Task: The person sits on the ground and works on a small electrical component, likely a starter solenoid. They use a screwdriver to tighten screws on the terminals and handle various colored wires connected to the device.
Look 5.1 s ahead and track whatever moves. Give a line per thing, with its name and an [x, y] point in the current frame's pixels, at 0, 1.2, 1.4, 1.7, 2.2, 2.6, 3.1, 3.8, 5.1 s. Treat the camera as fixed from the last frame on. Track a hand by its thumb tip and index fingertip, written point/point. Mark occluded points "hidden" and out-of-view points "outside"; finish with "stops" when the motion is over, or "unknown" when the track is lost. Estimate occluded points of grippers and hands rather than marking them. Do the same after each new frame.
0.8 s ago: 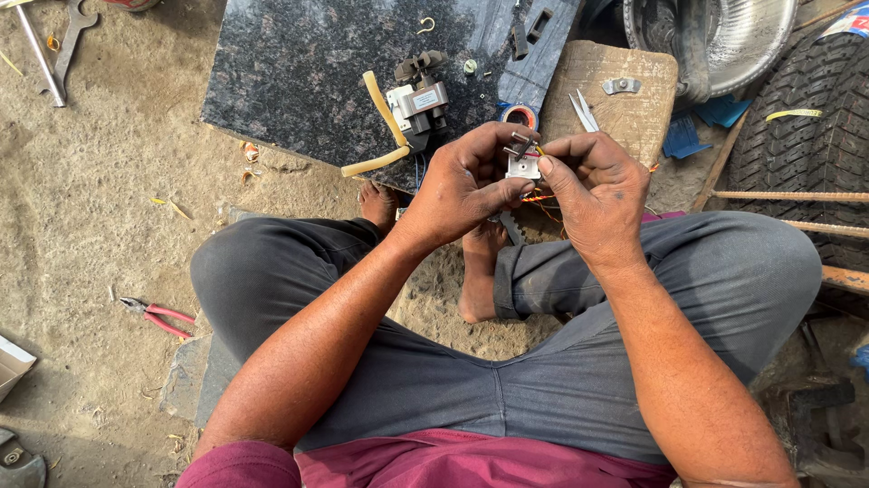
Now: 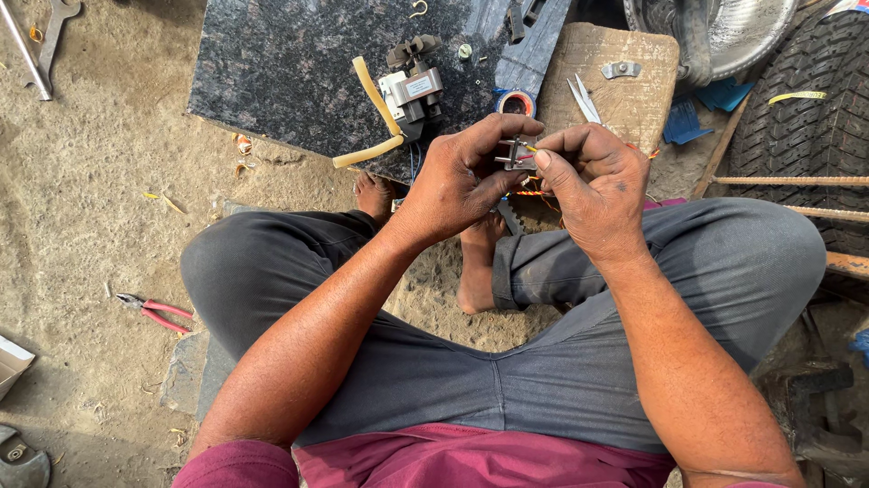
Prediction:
two-pin plug insert with colored wires: [516, 155] [539, 137] [535, 142] [524, 145] [517, 148] [522, 149] [524, 154] [526, 152] [507, 163]
white plastic plug casing: [524, 161] [526, 157] [520, 166] [520, 149] [519, 150] [526, 151] [528, 158] [528, 174] [507, 170]
left hand: [529, 174]/[535, 123] [516, 155]/[529, 127] [511, 154]/[525, 143] [515, 161]/[532, 124] [508, 152]/[522, 124] [517, 171]/[533, 116] [525, 179]/[534, 124] [530, 167]/[529, 139] [505, 151]/[508, 143]
right hand: [540, 155]/[543, 154] [567, 142]/[567, 139] [561, 145]/[561, 142] [549, 150]/[548, 148] [540, 151]/[542, 151] [546, 149]/[550, 147] [546, 151]/[549, 154] [535, 158]/[546, 157] [525, 179]/[513, 150]

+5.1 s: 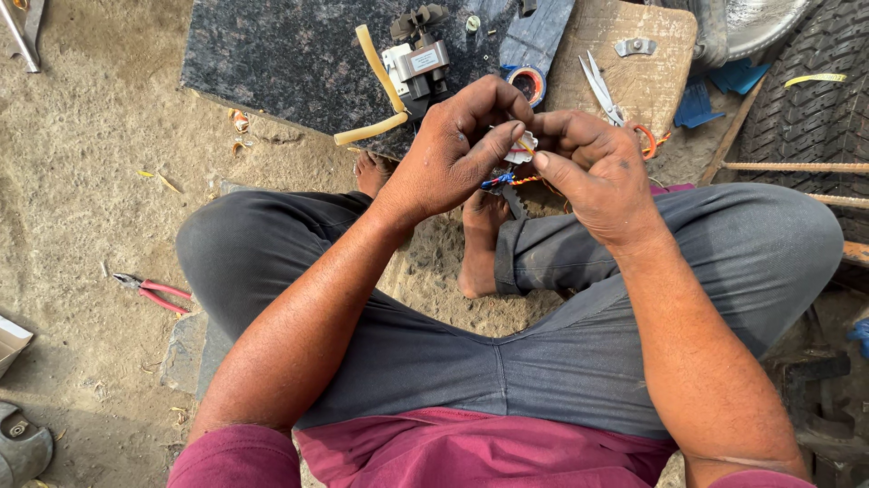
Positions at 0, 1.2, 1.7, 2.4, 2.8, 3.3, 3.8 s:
two-pin plug insert with colored wires: [520, 141] [474, 96] [453, 87] [478, 73] [474, 69] [484, 72] [487, 73]
white plastic plug casing: [520, 149] [501, 104] [482, 136] [503, 75] [505, 75] [496, 84] [496, 84]
left hand: [520, 128]/[523, 120] [483, 105]/[478, 81] [459, 93]/[456, 80] [465, 64]/[477, 58] [459, 66]/[473, 56] [469, 78]/[488, 59] [477, 110]/[487, 55]
right hand: [539, 158]/[526, 128] [503, 140]/[510, 129] [468, 141]/[488, 117] [509, 83]/[519, 51] [495, 98]/[514, 60] [482, 101]/[505, 72] [484, 106]/[512, 77]

